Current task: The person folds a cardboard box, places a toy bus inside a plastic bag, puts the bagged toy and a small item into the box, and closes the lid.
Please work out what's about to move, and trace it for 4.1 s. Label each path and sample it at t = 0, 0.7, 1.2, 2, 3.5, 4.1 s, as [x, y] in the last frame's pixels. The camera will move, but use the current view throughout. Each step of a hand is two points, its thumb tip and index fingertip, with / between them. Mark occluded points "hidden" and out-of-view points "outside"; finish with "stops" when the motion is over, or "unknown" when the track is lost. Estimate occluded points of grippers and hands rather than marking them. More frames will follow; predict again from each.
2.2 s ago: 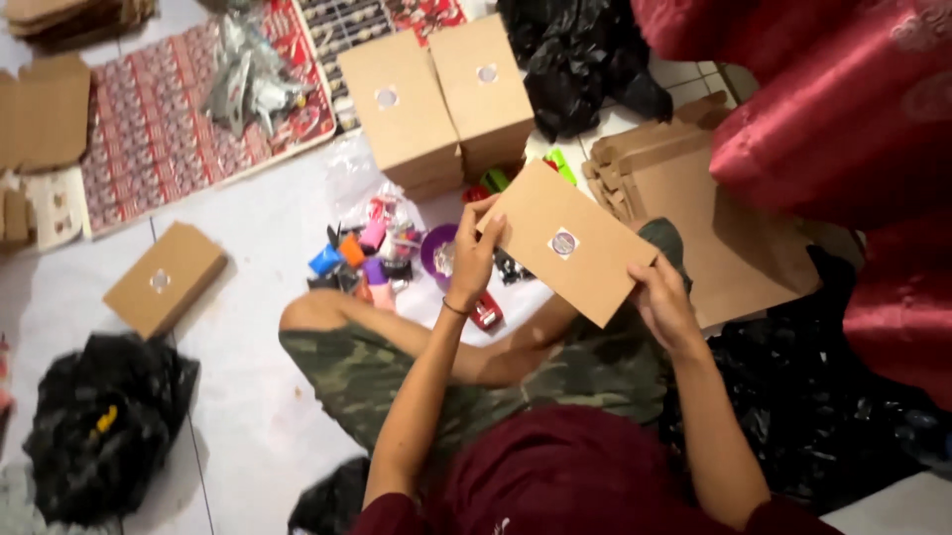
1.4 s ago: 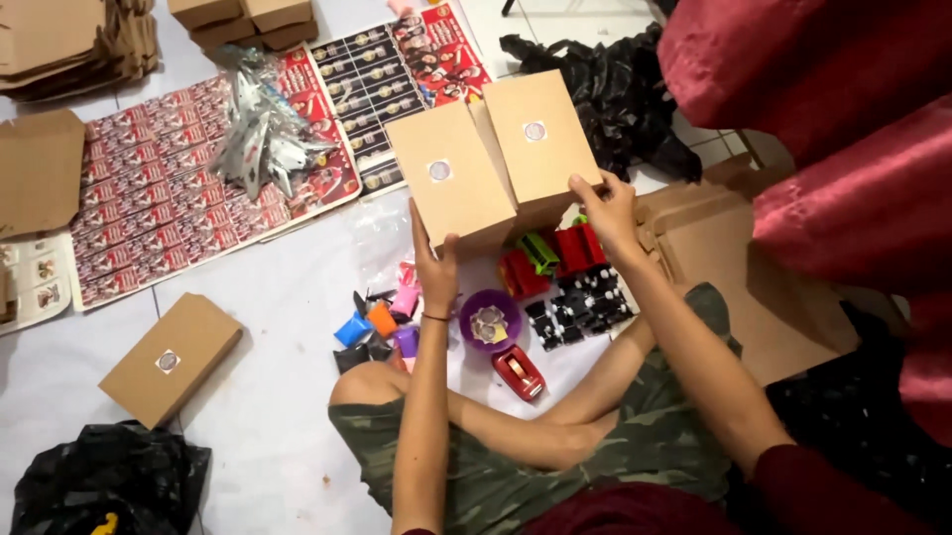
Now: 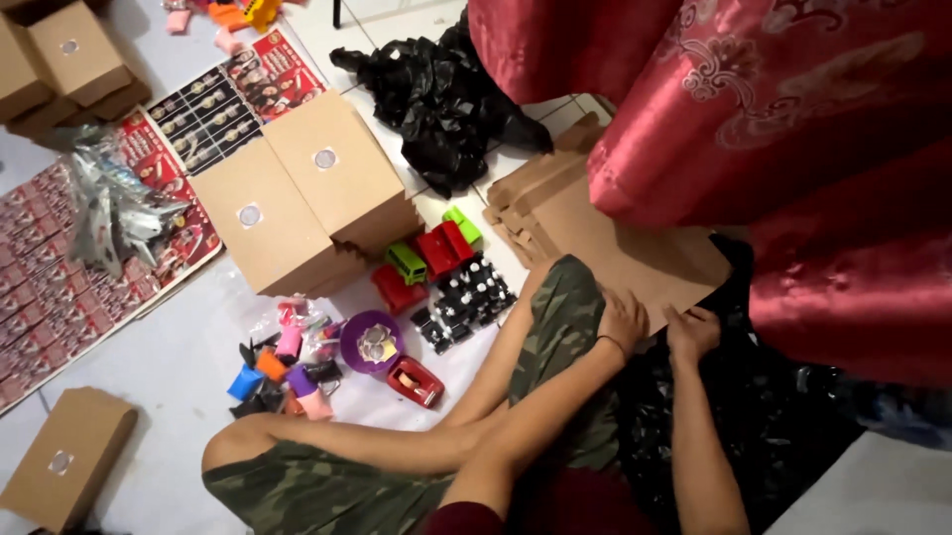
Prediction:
foldable brown cardboard box blank: [632, 250] [658, 259] [645, 312] [450, 520] outside outside
left hand: [634, 327]/[641, 300] [677, 348]/[666, 283] [590, 296]/[602, 296] outside outside outside
right hand: [670, 305]/[694, 310] [728, 281]/[728, 292] [690, 315]/[684, 320] [557, 514]/[520, 501] [370, 508]/[368, 492] [388, 475]/[391, 446]

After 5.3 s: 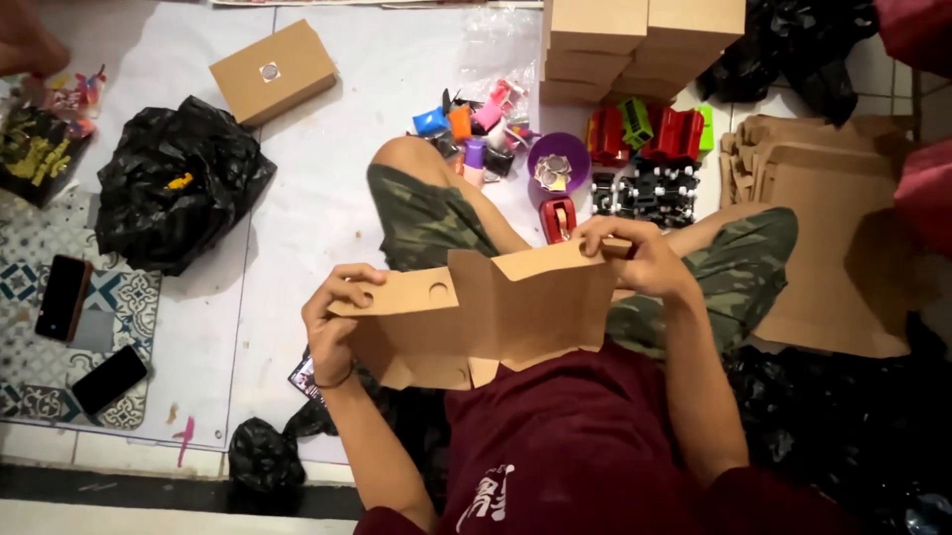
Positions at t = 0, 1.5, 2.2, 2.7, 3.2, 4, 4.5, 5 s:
foldable brown cardboard box blank: [479, 315] [488, 274] [493, 280] [493, 283] [494, 265] [484, 245] stops
left hand: [362, 321]/[367, 309] [353, 206]/[348, 190] [514, 224]/[500, 208] [534, 221]/[538, 203] [544, 204]/[530, 176] [458, 138]/[461, 145] [452, 138]/[456, 144] [478, 148]/[466, 134]
right hand: [602, 263]/[585, 253] [590, 185]/[589, 184] [607, 200]/[607, 190] [601, 215]/[600, 188] [589, 238]/[592, 201] [621, 269]/[617, 214] [614, 230]/[628, 196] [570, 239]/[574, 248]

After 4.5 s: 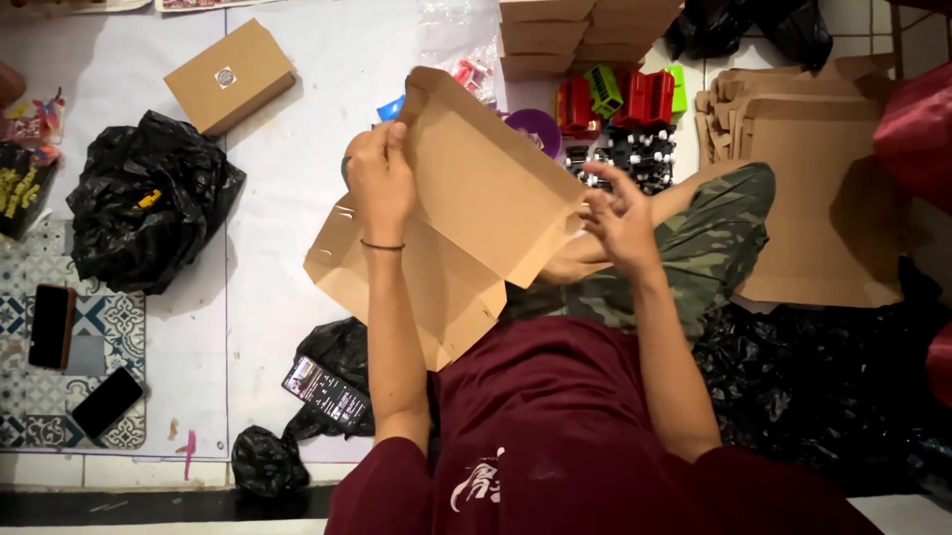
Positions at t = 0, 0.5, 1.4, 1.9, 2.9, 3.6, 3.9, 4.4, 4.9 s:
foldable brown cardboard box blank: [446, 226] [453, 226] [442, 191] [435, 200] [446, 217] [441, 228] [441, 229] [433, 231] [431, 242]
left hand: [397, 123]/[406, 129] [425, 131]/[415, 118] [506, 239]/[481, 231] [501, 246]/[472, 228] [529, 195]/[523, 186] [541, 223]/[535, 218] [541, 222]/[539, 215] [517, 217]/[523, 210] [483, 194]/[492, 195]
right hand: [580, 200]/[591, 163] [538, 214]/[544, 223] [539, 193]/[533, 190] [521, 229]/[528, 207] [545, 217]/[556, 197] [542, 214]/[547, 208] [540, 215]/[545, 211] [530, 215]/[538, 208] [507, 194]/[514, 186]

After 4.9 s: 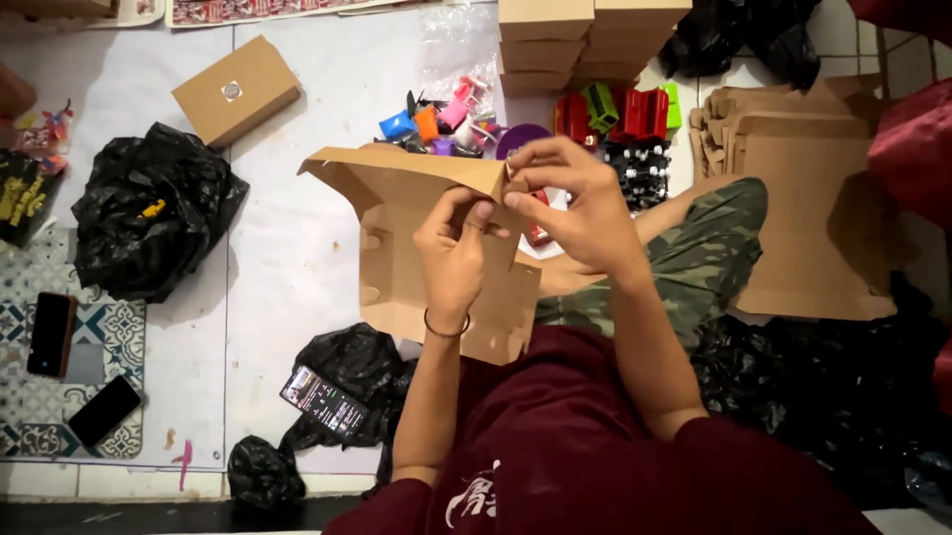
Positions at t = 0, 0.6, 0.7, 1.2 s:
right hand: [505, 198]/[512, 190] [497, 202]/[498, 183] [497, 199]/[496, 178] [496, 216]/[495, 200]

